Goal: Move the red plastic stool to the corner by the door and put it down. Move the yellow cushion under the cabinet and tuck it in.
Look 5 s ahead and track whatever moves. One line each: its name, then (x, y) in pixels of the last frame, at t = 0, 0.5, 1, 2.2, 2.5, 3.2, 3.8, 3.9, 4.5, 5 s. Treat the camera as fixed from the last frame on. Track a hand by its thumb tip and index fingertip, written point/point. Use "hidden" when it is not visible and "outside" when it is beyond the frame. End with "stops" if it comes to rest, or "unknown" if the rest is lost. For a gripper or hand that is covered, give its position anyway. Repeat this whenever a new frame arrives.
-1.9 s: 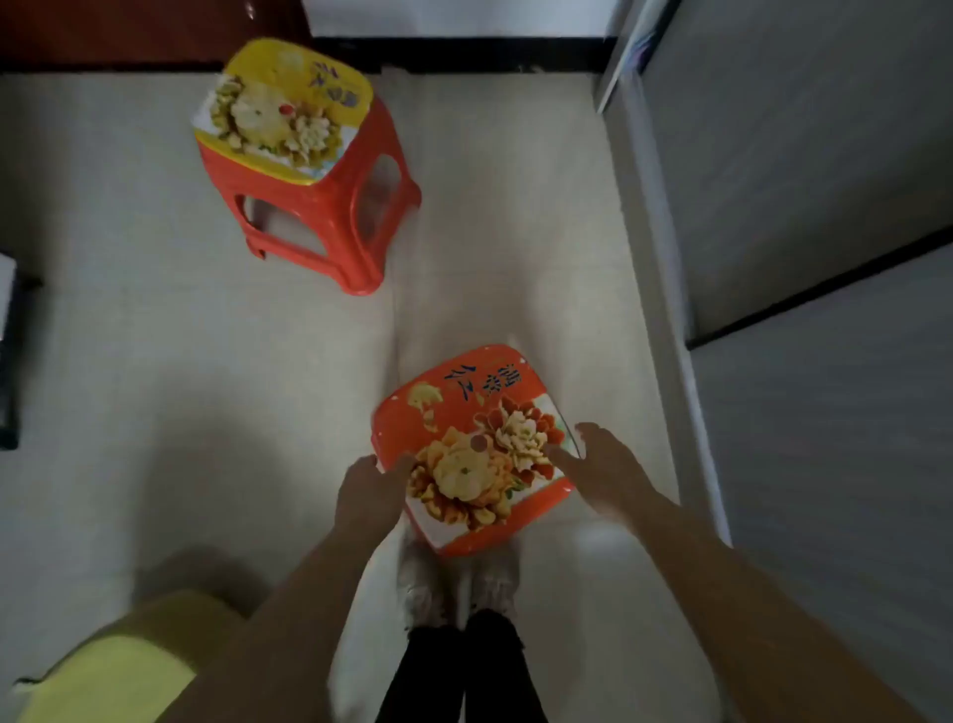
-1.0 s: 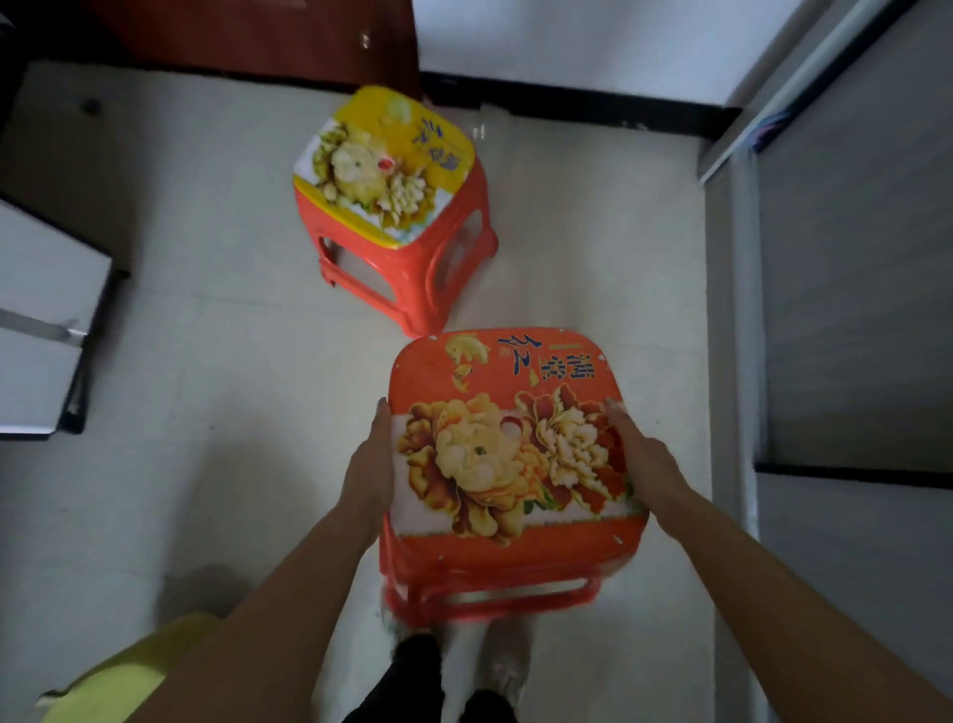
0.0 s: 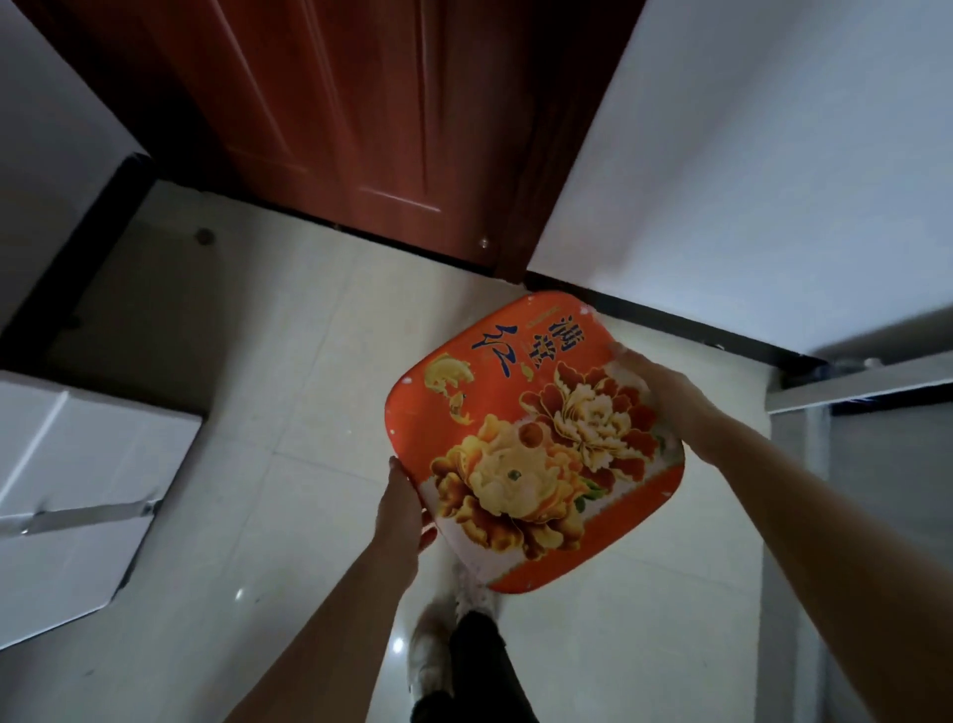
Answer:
red plastic stool with orange floral seat: (533, 441) (522, 428) (521, 438) (346, 329) (207, 261) (47, 258) (27, 244) (11, 233) (41, 252) (41, 252)
left hand: (399, 456)/(433, 466) (427, 440)/(468, 439) (434, 465)/(460, 457) (242, 333)/(293, 330) (81, 272)/(139, 260) outside outside outside (37, 335)/(62, 333) outside
right hand: (610, 347)/(598, 384) (573, 343)/(560, 381) (571, 346)/(557, 367) (373, 242)/(390, 273) (211, 169)/(250, 196) (24, 181)/(65, 188) (56, 202)/(66, 182) (47, 195)/(57, 180) (118, 298)/(144, 279) (173, 650)/(182, 594)

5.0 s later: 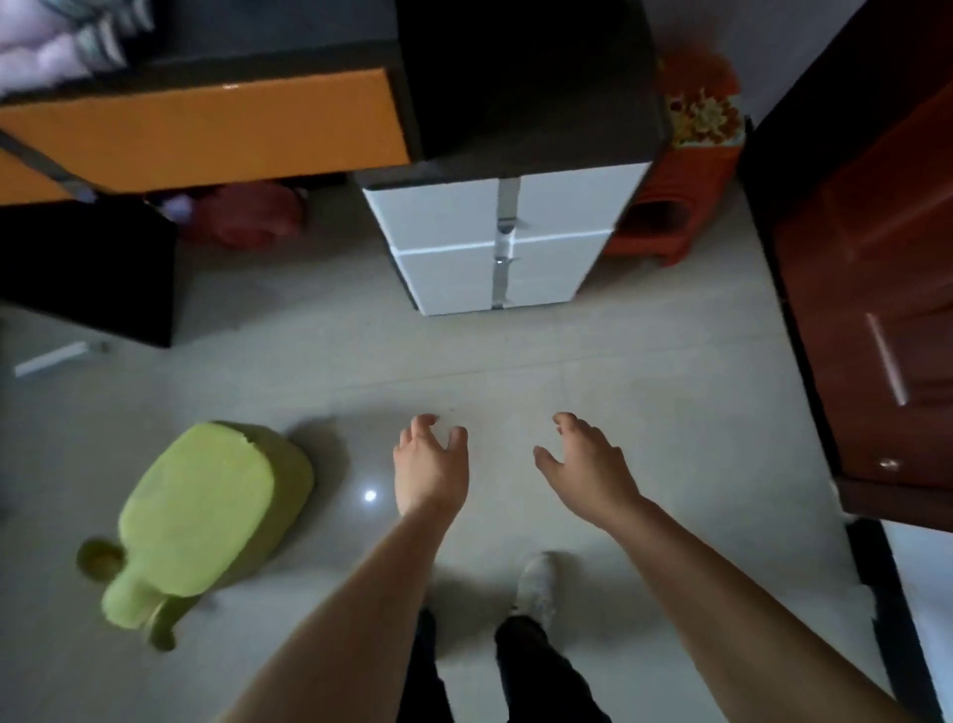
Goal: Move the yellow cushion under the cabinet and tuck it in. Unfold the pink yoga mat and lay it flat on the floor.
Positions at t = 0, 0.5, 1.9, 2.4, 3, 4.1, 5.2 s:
yellow animal-shaped cushion: (205, 519) (205, 519) (221, 482) (233, 329) (254, 277) (234, 259) (234, 259)
left hand: (452, 427)/(435, 417) (125, 540)/(120, 534) (108, 538)/(111, 550) (132, 352)/(140, 367) (207, 289)/(217, 303) (243, 312)/(232, 299) outside
right hand: (537, 444)/(556, 418) (249, 521)/(284, 493) (273, 407)/(290, 425) (322, 294)/(316, 318) (315, 260)/(323, 261) (292, 323)/(311, 296) outside

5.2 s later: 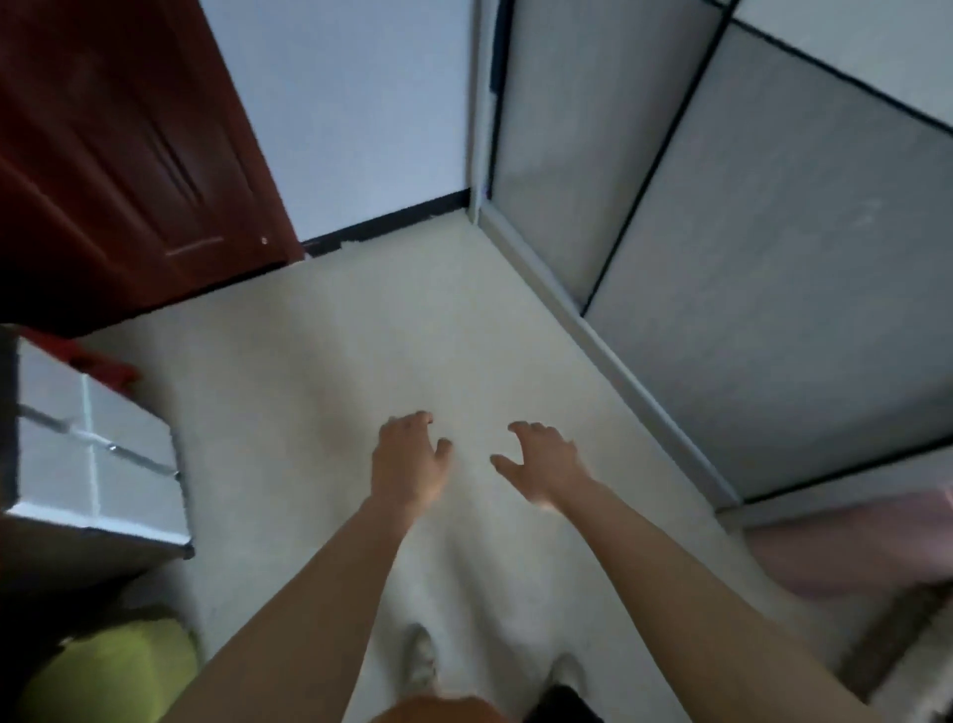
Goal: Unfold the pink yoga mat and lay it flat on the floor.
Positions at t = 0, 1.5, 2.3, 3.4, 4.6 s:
pink yoga mat: (856, 544) outside outside (485, 292) (391, 246)
left hand: (442, 434)/(429, 414) outside/(934, 495) (908, 587)/(894, 586) (445, 308)/(440, 298) (406, 238)/(415, 244)
right hand: (494, 452)/(513, 422) outside outside (525, 308)/(492, 278) (423, 235)/(443, 228)

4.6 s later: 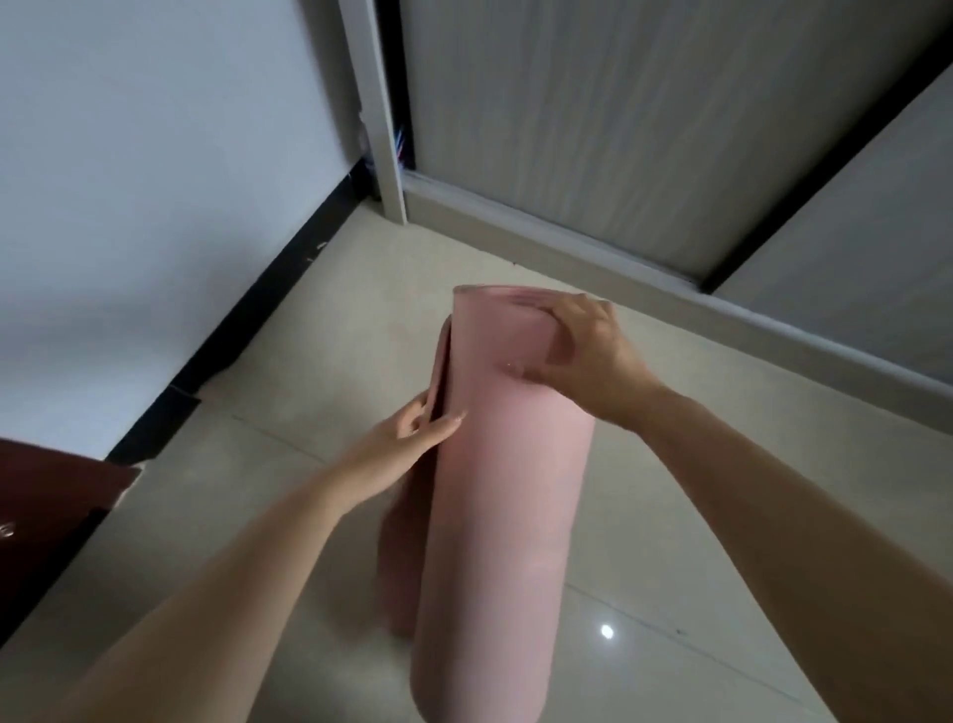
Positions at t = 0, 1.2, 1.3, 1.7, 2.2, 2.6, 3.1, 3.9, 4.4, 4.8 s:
pink yoga mat: (496, 499) (493, 531) (501, 529) (532, 550) (543, 552) (512, 533) (543, 558) (709, 616) (820, 650) (868, 652)
left hand: (465, 408)/(461, 386) (412, 462)/(396, 471) (403, 458)/(386, 463) (460, 518)/(429, 474) (381, 476)/(368, 491) (414, 504)/(387, 469) (521, 541)/(509, 498) (730, 647)/(704, 585) (797, 685)/(773, 616) (789, 682)/(778, 625)
right hand: (506, 369)/(524, 311) (491, 487)/(494, 459) (530, 489)/(531, 475) (497, 555)/(504, 504) (541, 550)/(544, 504) (507, 537)/(511, 497) (606, 561)/(629, 514) (860, 696)/(909, 660) outside outside

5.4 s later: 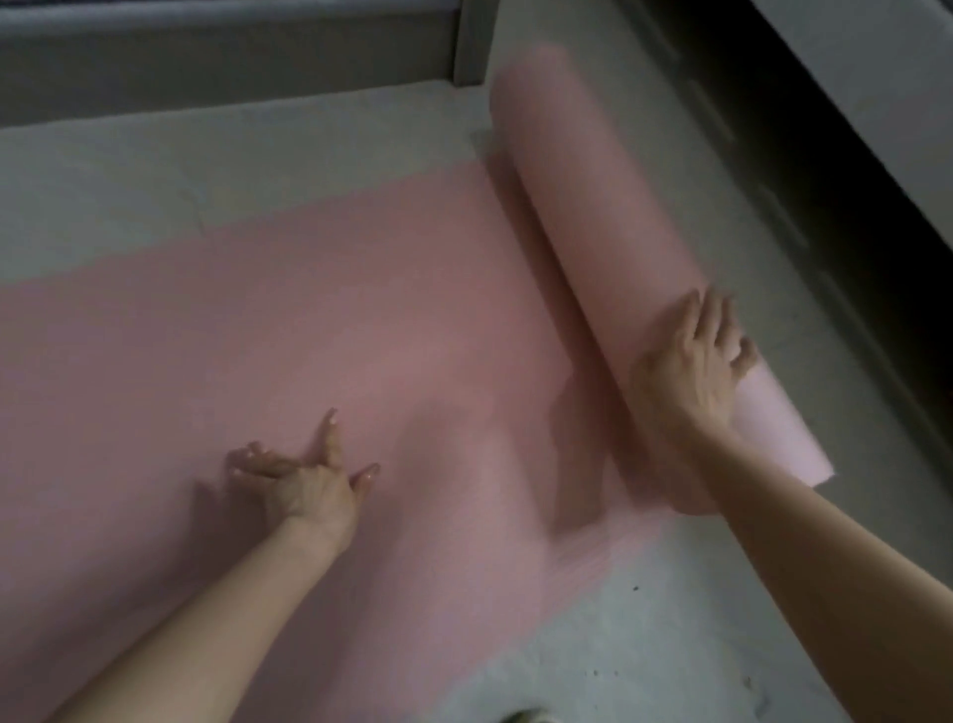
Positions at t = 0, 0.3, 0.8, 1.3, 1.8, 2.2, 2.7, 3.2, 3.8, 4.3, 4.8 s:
pink yoga mat: (402, 380) (477, 366) (424, 429) (102, 681) outside outside outside (138, 662) (496, 347) (554, 340) (571, 303)
left hand: (369, 462)/(327, 410) (388, 472)/(369, 410) (385, 484)/(372, 430) (323, 705)/(298, 577) outside/(186, 716) outside outside (319, 535)/(295, 469) (463, 374)/(411, 326) (498, 406)/(441, 359) (487, 361)/(445, 319)
right hand: (653, 358)/(692, 297) (692, 355)/(713, 304) (514, 530)/(489, 454) (470, 633)/(408, 579) (343, 616)/(273, 593) (191, 690)/(110, 682) (242, 615)/(224, 535) (622, 375)/(629, 340) (655, 306)/(688, 275) (675, 353)/(708, 330) (650, 258)/(676, 234)

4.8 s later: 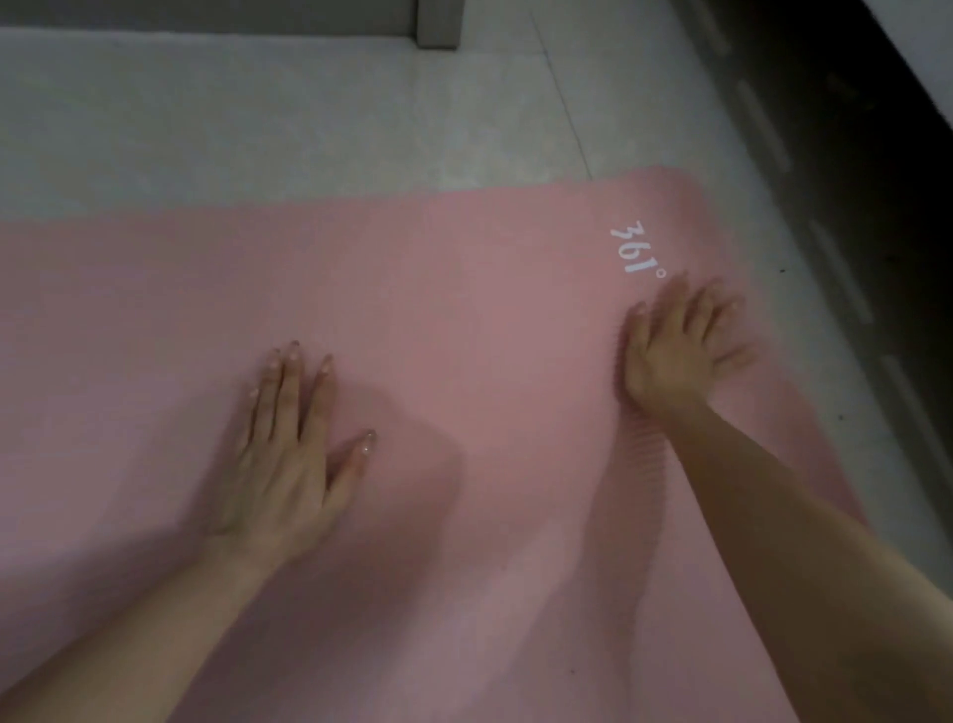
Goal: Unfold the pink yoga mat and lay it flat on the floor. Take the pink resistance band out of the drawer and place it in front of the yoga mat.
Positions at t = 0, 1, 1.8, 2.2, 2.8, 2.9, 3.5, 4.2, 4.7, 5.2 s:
pink yoga mat: (343, 455) (280, 660) hidden hidden hidden hidden hidden hidden hidden hidden
left hand: (364, 440)/(320, 365) (368, 430)/(323, 357) outside outside outside outside outside unknown
right hand: (642, 311)/(685, 282) (736, 528)/(806, 538) outside outside outside outside outside unknown

